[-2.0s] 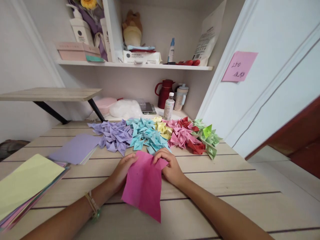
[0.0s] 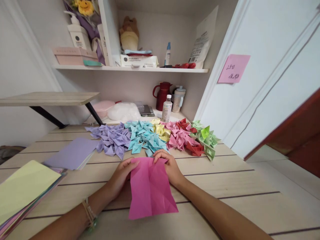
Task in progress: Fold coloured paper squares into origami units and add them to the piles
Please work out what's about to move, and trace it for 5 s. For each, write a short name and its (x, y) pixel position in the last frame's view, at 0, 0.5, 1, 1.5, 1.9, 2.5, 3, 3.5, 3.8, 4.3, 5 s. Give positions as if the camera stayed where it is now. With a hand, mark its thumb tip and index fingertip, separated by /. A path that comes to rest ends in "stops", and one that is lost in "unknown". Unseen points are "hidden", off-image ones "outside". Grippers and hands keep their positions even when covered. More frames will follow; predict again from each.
magenta paper square: (151, 187) (151, 187) (151, 187) (151, 187) (153, 191) (159, 202) (159, 202) (153, 206) (154, 205) (154, 185) (144, 165)
left hand: (141, 164)/(141, 166) (140, 163)/(141, 165) (140, 163)/(140, 165) (140, 163)/(141, 165) (143, 166)/(143, 169) (149, 178)/(146, 185) (150, 178)/(147, 185) (150, 182)/(146, 189) (151, 185)/(147, 191) (145, 170)/(146, 172) (136, 160)/(136, 156)
right hand: (156, 163)/(154, 165) (156, 163)/(155, 165) (155, 163)/(155, 165) (156, 163)/(155, 166) (157, 165)/(154, 167) (153, 172)/(149, 175) (153, 173)/(148, 175) (152, 175)/(145, 174) (151, 176)/(143, 169) (148, 167)/(144, 166) (150, 163)/(148, 157)

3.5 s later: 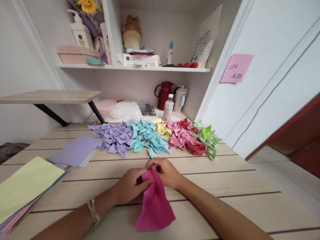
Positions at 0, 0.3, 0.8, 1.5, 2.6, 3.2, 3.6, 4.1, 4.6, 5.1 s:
magenta paper square: (155, 203) (156, 202) (156, 183) (146, 163) (150, 163) (149, 166) (150, 159) (153, 153) stops
left hand: (153, 180)/(148, 186) (154, 182)/(149, 189) (147, 167)/(148, 170) (139, 158)/(138, 154) (142, 162)/(142, 162) (144, 163)/(144, 162) (142, 160)/(141, 157) (144, 169)/(146, 158) (144, 162)/(144, 166) (148, 168)/(144, 156)
right hand: (154, 173)/(147, 172) (153, 174)/(145, 167) (150, 165)/(146, 164) (152, 161)/(150, 155) (157, 156)/(157, 157) (155, 159)/(154, 158) (157, 153)/(159, 155) (161, 150)/(163, 148) (158, 153)/(158, 152) (154, 159)/(154, 158)

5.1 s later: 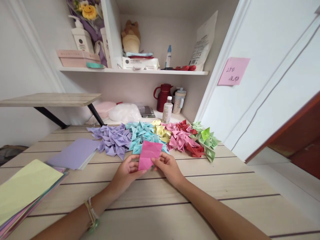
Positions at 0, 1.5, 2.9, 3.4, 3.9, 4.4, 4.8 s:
magenta paper square: (150, 155) (151, 171) (151, 167) (150, 168) (151, 170) (149, 170) (148, 173)
left hand: (147, 170)/(143, 159) (147, 172)/(140, 153) (147, 172)/(145, 158) (144, 166)/(144, 159) (149, 175)/(149, 163) (150, 177)/(149, 162) (151, 179)/(150, 163)
right hand: (152, 161)/(153, 161) (151, 161)/(149, 158) (146, 173)/(145, 160) (150, 163)/(146, 168) (150, 166)/(154, 169) (149, 164)/(151, 168) (148, 167)/(150, 169)

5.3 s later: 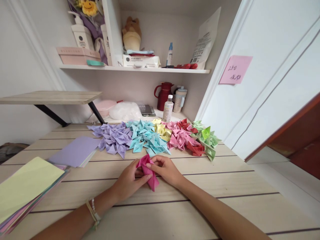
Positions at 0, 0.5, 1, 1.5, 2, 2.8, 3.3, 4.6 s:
left hand: (151, 175)/(150, 162) (151, 176)/(152, 165) (151, 177)/(151, 167) stops
right hand: (148, 166)/(149, 167) (147, 167)/(150, 170) (147, 169)/(150, 171) (146, 169)/(150, 172) (146, 169)/(150, 172) (146, 172)/(150, 172) stops

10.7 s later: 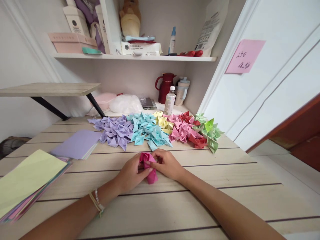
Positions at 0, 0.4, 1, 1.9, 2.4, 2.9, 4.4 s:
magenta paper square: (149, 167) (149, 167) (149, 167) (153, 160) (150, 160) (149, 161) (143, 142)
left hand: (152, 169)/(152, 161) (151, 169)/(152, 161) (151, 169)/(152, 161) (146, 157)/(148, 154) (152, 166)/(151, 153) (150, 160)/(151, 156) (147, 156)/(146, 152)
right hand: (148, 164)/(151, 164) (148, 164)/(151, 164) (148, 165)/(152, 164) (154, 153)/(154, 157) (152, 155)/(154, 156) (153, 155)/(152, 157) (158, 150)/(161, 148)

